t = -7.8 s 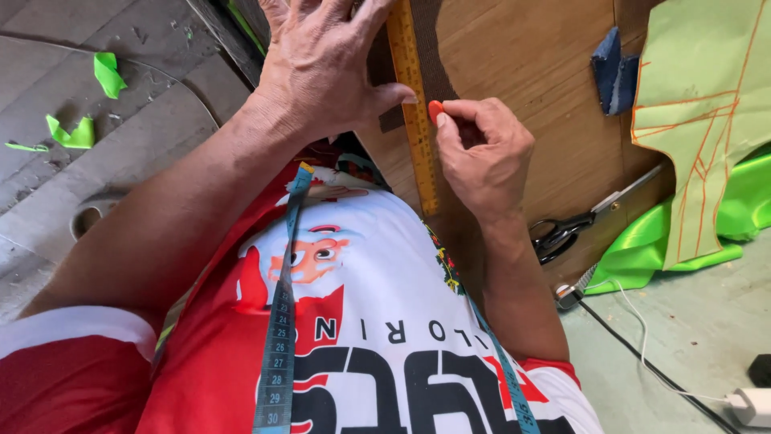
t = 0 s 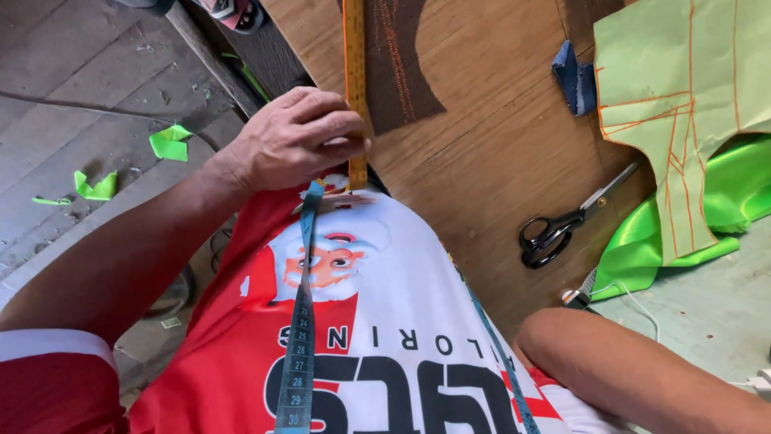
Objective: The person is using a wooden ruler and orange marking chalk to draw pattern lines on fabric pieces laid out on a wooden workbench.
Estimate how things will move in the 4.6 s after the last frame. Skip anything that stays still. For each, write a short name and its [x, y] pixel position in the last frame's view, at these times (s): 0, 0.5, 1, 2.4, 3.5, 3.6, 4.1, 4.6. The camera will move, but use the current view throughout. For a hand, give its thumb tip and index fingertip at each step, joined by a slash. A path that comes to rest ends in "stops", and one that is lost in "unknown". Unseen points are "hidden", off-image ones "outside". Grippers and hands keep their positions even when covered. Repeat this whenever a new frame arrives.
orange wooden ruler: [355, 84] [351, 84] [325, 71] [377, 45] [516, 103] [513, 105] [564, 82] [746, 51]
left hand: [355, 139]/[366, 146] [351, 138]/[358, 144] [318, 117]/[329, 119] [390, 183]/[400, 177] [350, 121]/[364, 110] [353, 125]/[366, 112] [363, 129]/[370, 119] [359, 133]/[371, 120]

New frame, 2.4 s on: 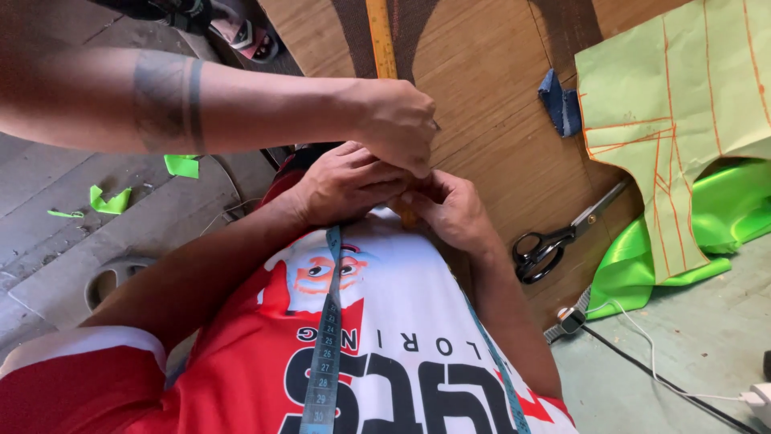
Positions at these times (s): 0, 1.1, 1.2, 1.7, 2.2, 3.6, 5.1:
orange wooden ruler: [384, 60] [513, 118] [510, 120] [556, 100] [721, 73] [621, 118] [599, 116]
left hand: [393, 183]/[402, 179] [358, 128]/[371, 117] [360, 131]/[372, 120] [370, 136]/[377, 127] [365, 140]/[377, 128] [366, 164]/[380, 146] [378, 162]/[383, 149]
right hand: [404, 195]/[406, 187] [498, 200]/[499, 202] [496, 199]/[497, 201] [530, 191]/[531, 190] [616, 132]/[617, 143] [514, 164]/[515, 173] [506, 164]/[506, 171]

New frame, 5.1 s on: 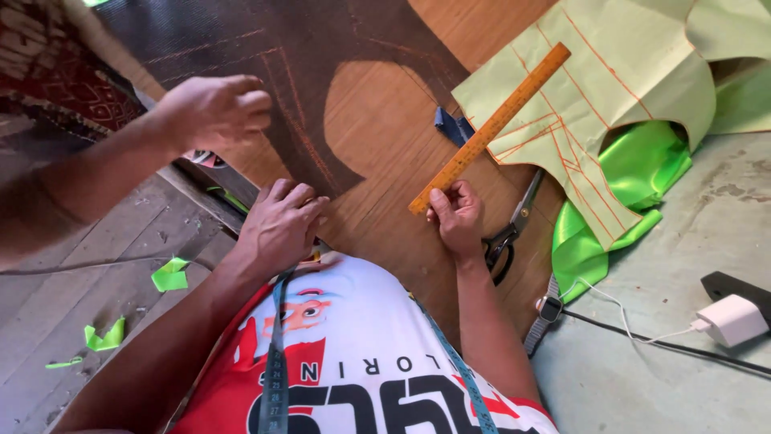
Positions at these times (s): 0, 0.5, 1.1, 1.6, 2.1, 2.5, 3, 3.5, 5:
orange wooden ruler: [489, 129] [489, 129] [490, 126] [491, 126] [488, 129] [489, 129] [490, 129] [491, 126] [531, 152]
left hand: [323, 220]/[324, 208] [327, 222]/[326, 210] [332, 236]/[332, 233] [333, 235]/[331, 234] [333, 238]/[332, 232] [336, 237]/[334, 232] [335, 234]/[338, 228] [334, 233]/[347, 216] [337, 244]/[349, 225]
right hand: [434, 189]/[437, 195] [434, 188]/[437, 195] [433, 186]/[438, 194] [435, 185]/[439, 192] [432, 186]/[437, 194] [434, 185]/[438, 193] [435, 186]/[439, 193] [435, 184]/[439, 191] [506, 179]/[506, 186]

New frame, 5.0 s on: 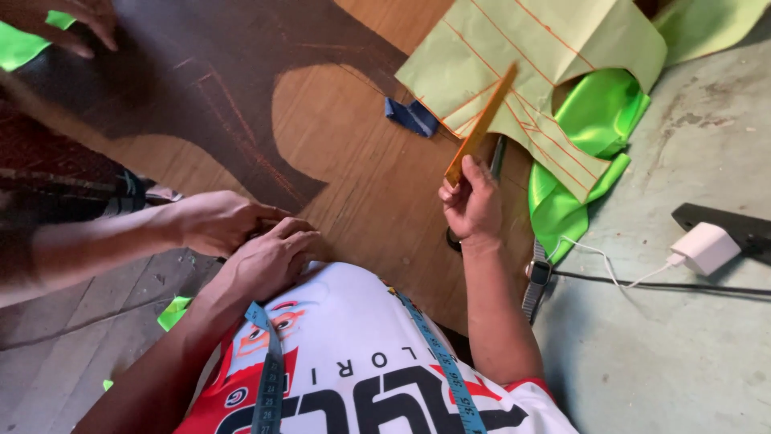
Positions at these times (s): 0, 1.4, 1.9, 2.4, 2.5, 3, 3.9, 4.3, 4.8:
orange wooden ruler: [482, 124] [421, 102] [415, 118] [393, 134] [408, 124] [245, 69] [273, 61] [306, 53] [429, 100]
left hand: [311, 255]/[320, 233] [213, 194]/[227, 162] [83, 32]/[87, 43] [173, 238]/[145, 217] [213, 254]/[203, 231] [178, 357]/[184, 351] [207, 295]/[207, 290] [217, 298]/[215, 293] [219, 291]/[216, 289]
right hand: [464, 156]/[466, 163] [391, 186]/[401, 185] [387, 195]/[392, 197] [376, 198]/[383, 197] [391, 189]/[396, 188] [262, 152]/[271, 149] [283, 156]/[291, 156] [301, 158]/[308, 146] [385, 180]/[389, 180]

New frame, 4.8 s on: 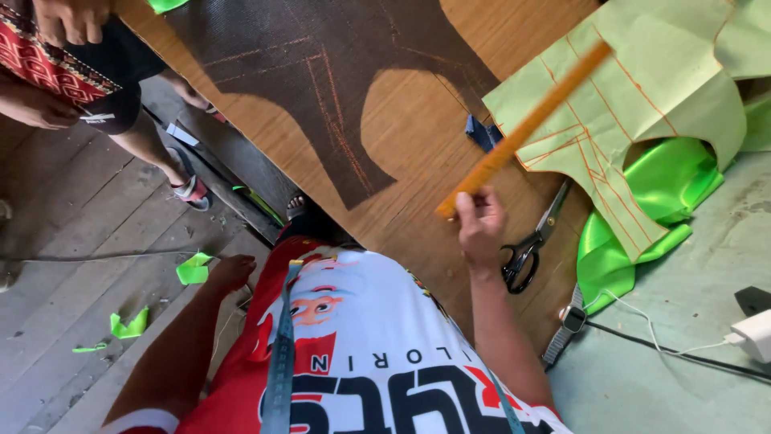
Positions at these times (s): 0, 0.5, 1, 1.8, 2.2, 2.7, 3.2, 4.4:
orange wooden ruler: [524, 130] [529, 126] [532, 125] [512, 137] [509, 140] [521, 130] [523, 126] [521, 118]
left hand: [260, 260]/[255, 258] [275, 230]/[273, 224] [250, 264]/[249, 259] [287, 218]/[291, 209] [301, 201]/[291, 208] [321, 178]/[325, 150] [339, 176]/[333, 152] [365, 227]/[364, 224]

